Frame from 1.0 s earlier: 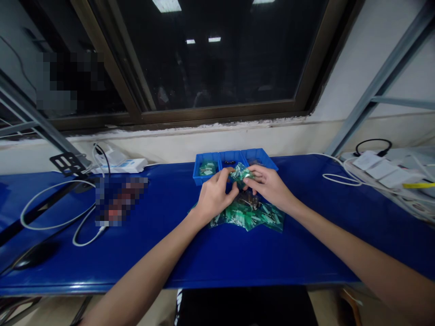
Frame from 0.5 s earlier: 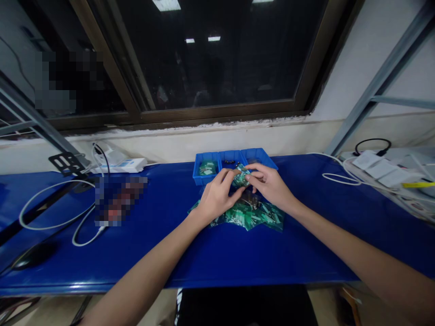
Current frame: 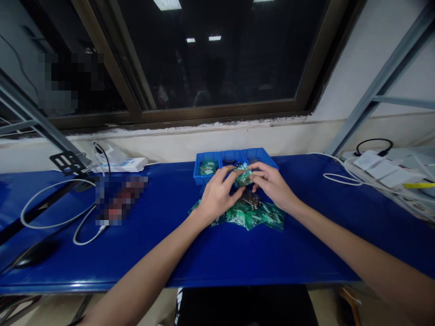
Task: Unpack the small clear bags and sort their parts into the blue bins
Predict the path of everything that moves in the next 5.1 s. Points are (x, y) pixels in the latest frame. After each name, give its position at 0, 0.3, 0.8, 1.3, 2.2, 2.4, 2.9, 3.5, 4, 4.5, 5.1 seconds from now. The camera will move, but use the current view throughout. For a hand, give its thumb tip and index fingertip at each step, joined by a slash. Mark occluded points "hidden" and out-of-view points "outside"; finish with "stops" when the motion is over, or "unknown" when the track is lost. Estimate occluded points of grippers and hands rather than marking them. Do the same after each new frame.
green bag of small parts: (243, 176) (243, 176) (244, 177) (221, 161) (212, 167) (207, 167) stops
small black metal-tipped part: hidden hidden hidden hidden hidden hidden hidden hidden (250, 187) (242, 177) (240, 181)
left hand: (243, 187)/(243, 172) (243, 186)/(244, 172) (238, 185)/(245, 171) (217, 164)/(219, 159) (207, 168)/(211, 166) (224, 174)/(229, 171) (233, 185)/(237, 184) (232, 184)/(237, 183) (232, 184)/(236, 183) (236, 186)/(237, 184) (239, 184)/(238, 184)
right hand: (249, 176)/(247, 172) (248, 174)/(247, 172) (248, 173)/(247, 168) (244, 177)/(242, 171) (247, 186)/(241, 188) (250, 186)/(242, 189) (249, 185)/(238, 189) (250, 187)/(247, 189) (252, 186)/(248, 188) (247, 179)/(241, 179) (242, 183)/(240, 183)

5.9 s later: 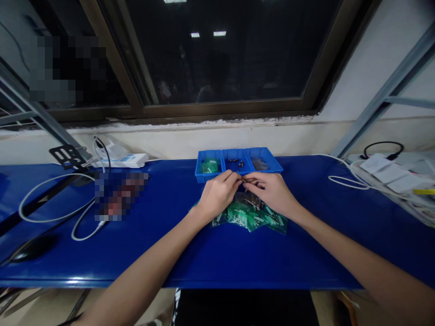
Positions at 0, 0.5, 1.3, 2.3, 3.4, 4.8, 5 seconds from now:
right hand: (245, 184)/(239, 181) (246, 184)/(239, 180) (246, 180)/(243, 183) (247, 179)/(245, 183) (246, 180)/(244, 180) (247, 178)/(247, 189) (247, 179)/(248, 190)

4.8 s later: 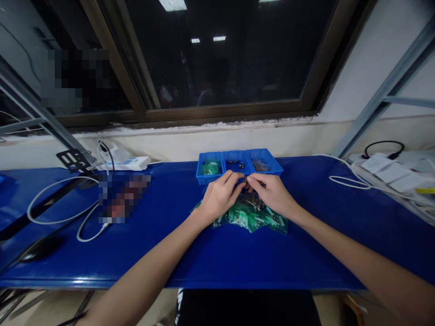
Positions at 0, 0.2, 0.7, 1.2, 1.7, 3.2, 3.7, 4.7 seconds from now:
left hand: (243, 184)/(244, 179) (242, 183)/(245, 179) (241, 182)/(243, 179) (241, 184)/(242, 182) (240, 186)/(241, 184) (241, 182)/(243, 181) (242, 185)/(242, 182) (230, 175)/(233, 172)
right hand: (247, 179)/(248, 190) (248, 179)/(248, 191) (246, 181)/(246, 185) (248, 181)/(244, 178) (248, 184)/(243, 183) (243, 185)/(243, 190) (244, 182)/(245, 182) (243, 164)/(242, 161)

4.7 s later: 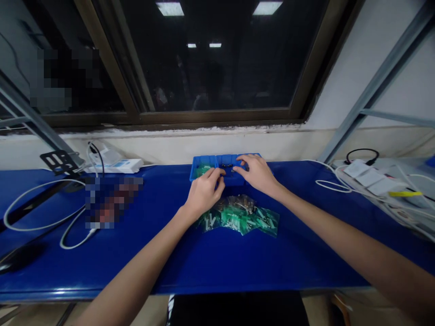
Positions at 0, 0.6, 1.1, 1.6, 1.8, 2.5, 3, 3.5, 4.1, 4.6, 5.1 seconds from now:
small clear bag of parts: hidden (232, 200) (230, 192) (233, 185) (233, 185) (235, 185) stops
left hand: (223, 179)/(226, 176) (235, 197)/(238, 193) (231, 184)/(232, 181) (235, 190)/(235, 183) (234, 190)/(234, 183) (235, 188)/(233, 189) (234, 187)/(234, 190) (234, 188)/(235, 185) (233, 185)/(236, 182) (237, 191)/(236, 179) (232, 185)/(234, 183)
right hand: (236, 168)/(236, 166) (239, 196)/(239, 198) (237, 192)/(236, 194) (239, 186)/(238, 189) (238, 188)/(236, 191) (239, 187)/(239, 191) (238, 188)/(237, 191) (238, 187)/(239, 191) (240, 179)/(241, 186) (240, 181)/(241, 175) (239, 182)/(237, 184)

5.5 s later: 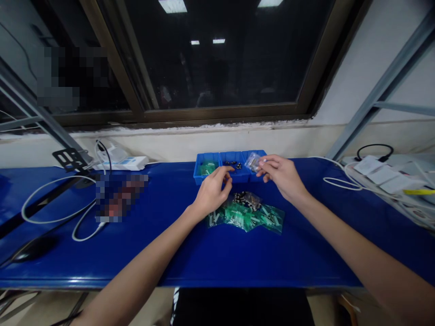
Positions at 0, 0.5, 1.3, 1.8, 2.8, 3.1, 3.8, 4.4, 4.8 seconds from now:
small black metal-tipped part: hidden (239, 191) (238, 187) (239, 184) (239, 182) stops
left hand: (230, 180)/(235, 171) (234, 192)/(237, 192) (235, 188)/(237, 188) (237, 183)/(239, 184) (240, 184)/(239, 185) (239, 183)/(239, 186) (236, 185)/(237, 184) (238, 183)/(238, 177) (238, 180)/(237, 179)
right hand: (257, 163)/(259, 163) (245, 189)/(242, 191) (241, 187)/(239, 191) (239, 188)/(240, 192) (244, 183)/(236, 182) (242, 185)/(238, 185) (241, 182)/(244, 190) (242, 182)/(237, 180) (240, 182)/(238, 183)

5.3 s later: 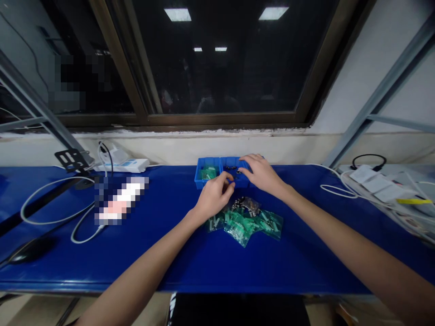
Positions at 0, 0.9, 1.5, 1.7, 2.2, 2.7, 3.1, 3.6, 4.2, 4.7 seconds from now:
green bag of small parts: hidden (199, 215) (199, 217) (199, 218) (226, 188) (238, 184) (238, 182) (241, 181) stops
left hand: (232, 184)/(234, 183) (208, 198)/(218, 192) (208, 213)/(208, 195) (211, 216)/(212, 196) (229, 181)/(228, 178) (236, 182)/(231, 179) (236, 180)/(229, 177) (230, 189)/(241, 180) (233, 183)/(236, 177) (234, 190)/(242, 174)
right hand: (241, 169)/(238, 164) (235, 207)/(231, 203) (235, 209)/(227, 201) (233, 211)/(226, 202) (235, 195)/(233, 197) (240, 188)/(244, 192) (239, 188)/(241, 192) (241, 185)/(249, 192) (241, 185)/(241, 183) (245, 180)/(249, 189)

